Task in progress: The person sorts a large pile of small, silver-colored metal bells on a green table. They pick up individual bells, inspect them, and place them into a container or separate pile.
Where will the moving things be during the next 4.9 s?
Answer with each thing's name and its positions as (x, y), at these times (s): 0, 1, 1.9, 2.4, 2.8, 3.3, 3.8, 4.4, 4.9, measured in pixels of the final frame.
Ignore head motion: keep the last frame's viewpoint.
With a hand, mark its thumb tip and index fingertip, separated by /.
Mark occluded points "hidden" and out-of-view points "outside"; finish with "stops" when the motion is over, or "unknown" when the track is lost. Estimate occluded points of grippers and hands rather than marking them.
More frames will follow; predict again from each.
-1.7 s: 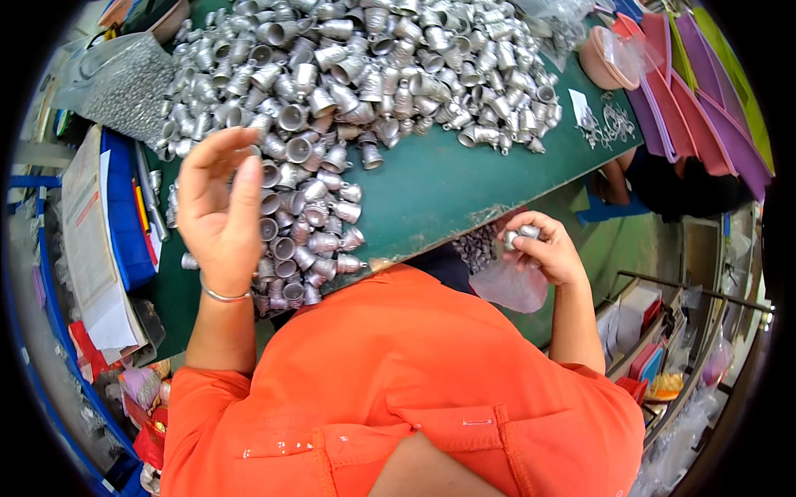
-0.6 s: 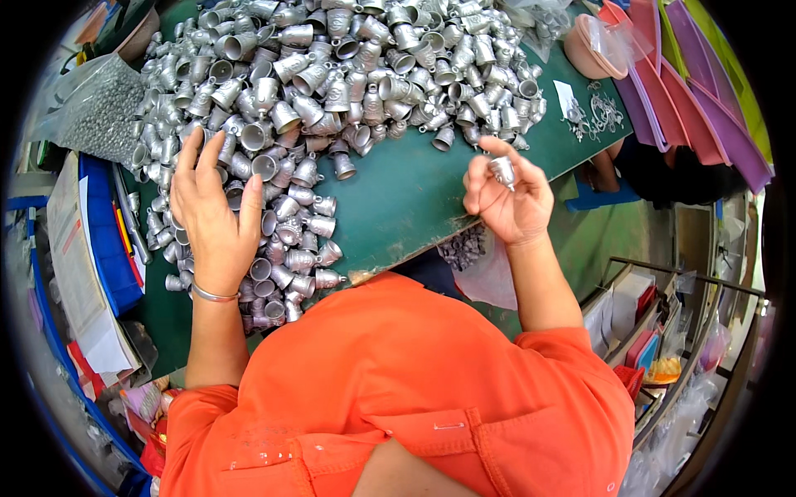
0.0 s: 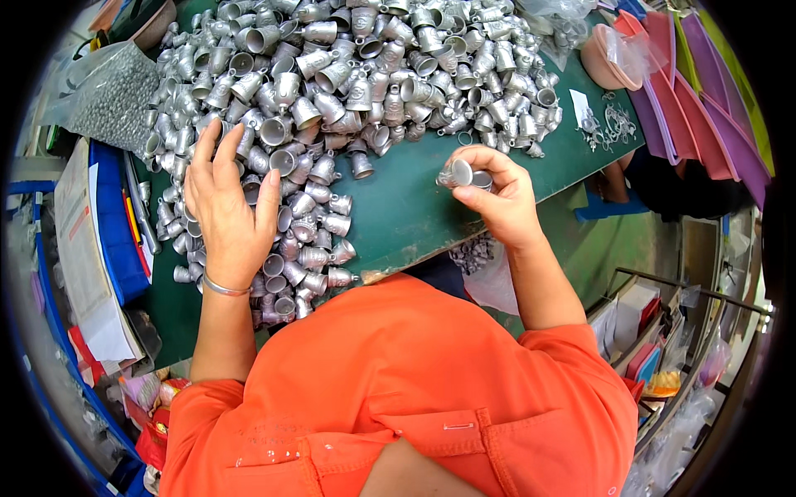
small silver bell: hidden hidden (503, 153) (570, 16) hidden hidden hidden hidden hidden
small silver bell: hidden hidden hidden hidden hidden (463, 129) (460, 151) hidden hidden
small silver bell: (361, 164) (361, 164) (361, 164) (361, 164) (361, 164) (361, 164) (361, 164) (360, 161) (389, 189)
right hand: (459, 185)/(455, 155) (487, 131)/(497, 109) (513, 150)/(515, 122) (545, 15)/(551, 3) (523, 34)/(520, 28) (466, 140)/(469, 121) (455, 171)/(453, 136) (399, 179)/(371, 172) (402, 199)/(379, 172)

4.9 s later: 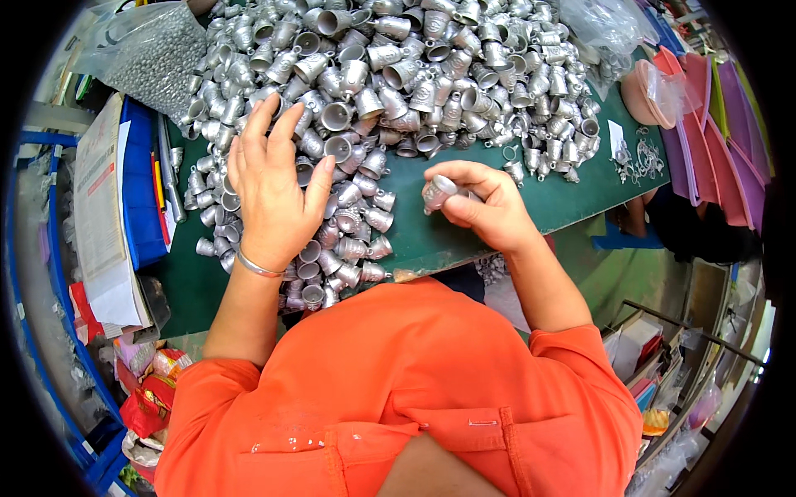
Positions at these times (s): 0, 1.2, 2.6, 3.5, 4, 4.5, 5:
small silver bell: (438, 193) (527, 202) hidden hidden hidden hidden hidden
small silver bell: hidden hidden (414, 219) (448, 227) hidden hidden hidden
small silver bell: (379, 220) (379, 220) (379, 220) (379, 220) (379, 220) (382, 217) (414, 218)
right hand: (447, 203)/(427, 174) (526, 218)/(546, 205) (425, 226)/(419, 208) (438, 238)/(442, 212) (426, 235)/(406, 233) (407, 229)/(393, 218) (425, 235)/(407, 214)

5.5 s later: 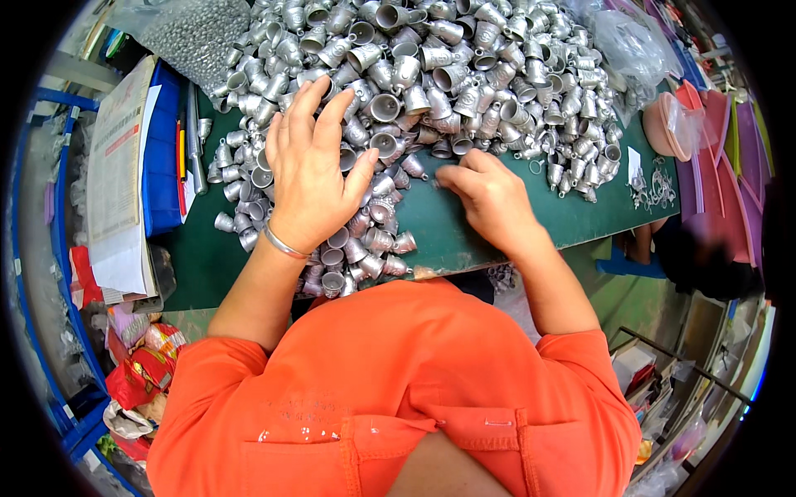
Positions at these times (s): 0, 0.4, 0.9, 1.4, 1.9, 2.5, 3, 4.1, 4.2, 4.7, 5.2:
small silver bell: (467, 198) (480, 186) (568, 252) hidden hidden hidden hidden hidden hidden hidden hidden
small silver bell: (453, 178) (462, 187) (550, 257) hidden hidden hidden hidden hidden hidden hidden hidden
small silver bell: (413, 165) (413, 165) (413, 165) (431, 181) (452, 199) (437, 189) (427, 180) (476, 214) (477, 214) (480, 211) (473, 224)
small silver bell: hidden hidden hidden hidden hidden hidden (401, 181) (440, 203) (439, 203) (447, 202) (458, 206)
right hand: (462, 186)/(446, 179) (455, 198)/(472, 176) (554, 267)/(535, 246) (430, 189)/(415, 167) (445, 214)/(454, 180) (414, 196)/(413, 171) (399, 202)/(410, 167) (439, 222)/(442, 191) (440, 223)/(442, 192) (450, 217)/(441, 187) (449, 238)/(444, 227)

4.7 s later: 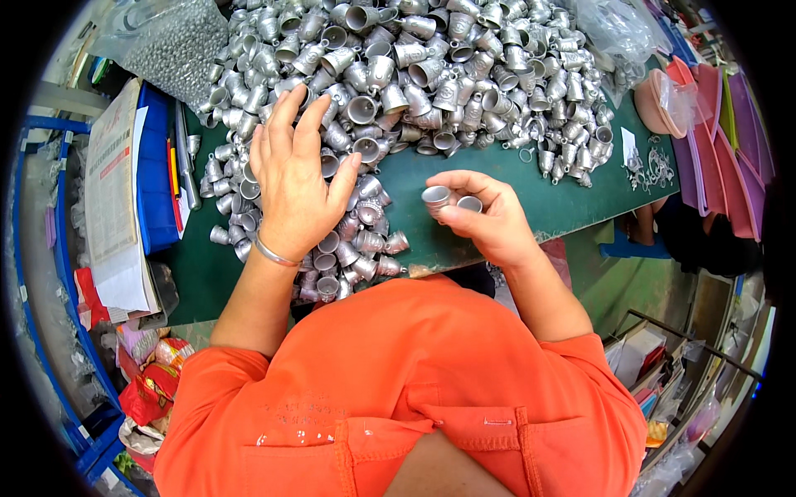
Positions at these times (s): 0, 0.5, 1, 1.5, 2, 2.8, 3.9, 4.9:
small silver bell: (469, 205) (463, 219) (475, 217) (487, 215) hidden hidden hidden hidden
small silver bell: (437, 199) (447, 202) (458, 204) (470, 208) hidden hidden hidden hidden
small silver bell: hidden hidden (432, 200) (453, 210) hidden hidden hidden hidden
dented silver bell: hidden hidden hidden hidden hidden (432, 187) (447, 185) (447, 192)
right hand: (440, 213)/(429, 184) (441, 235)/(435, 224) (439, 206)/(446, 187) (453, 224)/(453, 189) (515, 253)/(510, 248) (453, 179)/(431, 172) (441, 202)/(440, 159) (438, 210)/(437, 181)

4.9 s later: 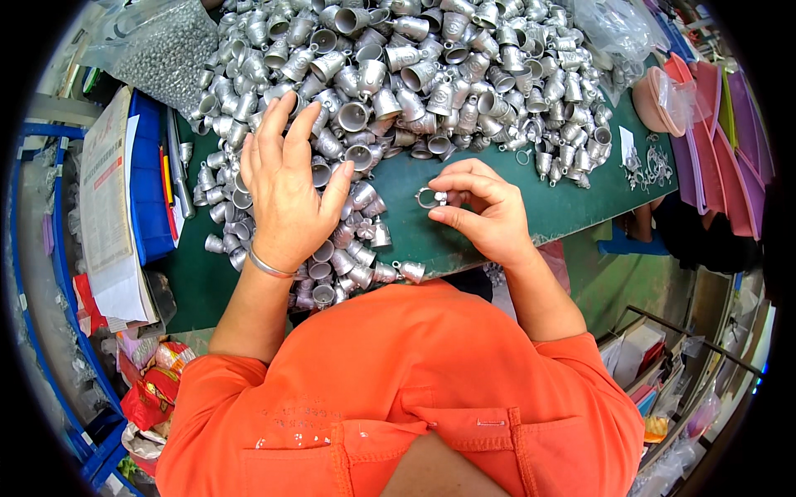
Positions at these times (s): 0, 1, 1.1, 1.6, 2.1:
silver metal ring: (427, 198) (434, 188) (441, 190) hidden hidden
right hand: (434, 216)/(432, 186) (433, 205)/(445, 201) (438, 207)/(452, 203) (645, 155)/(649, 159) (631, 161)/(629, 167)

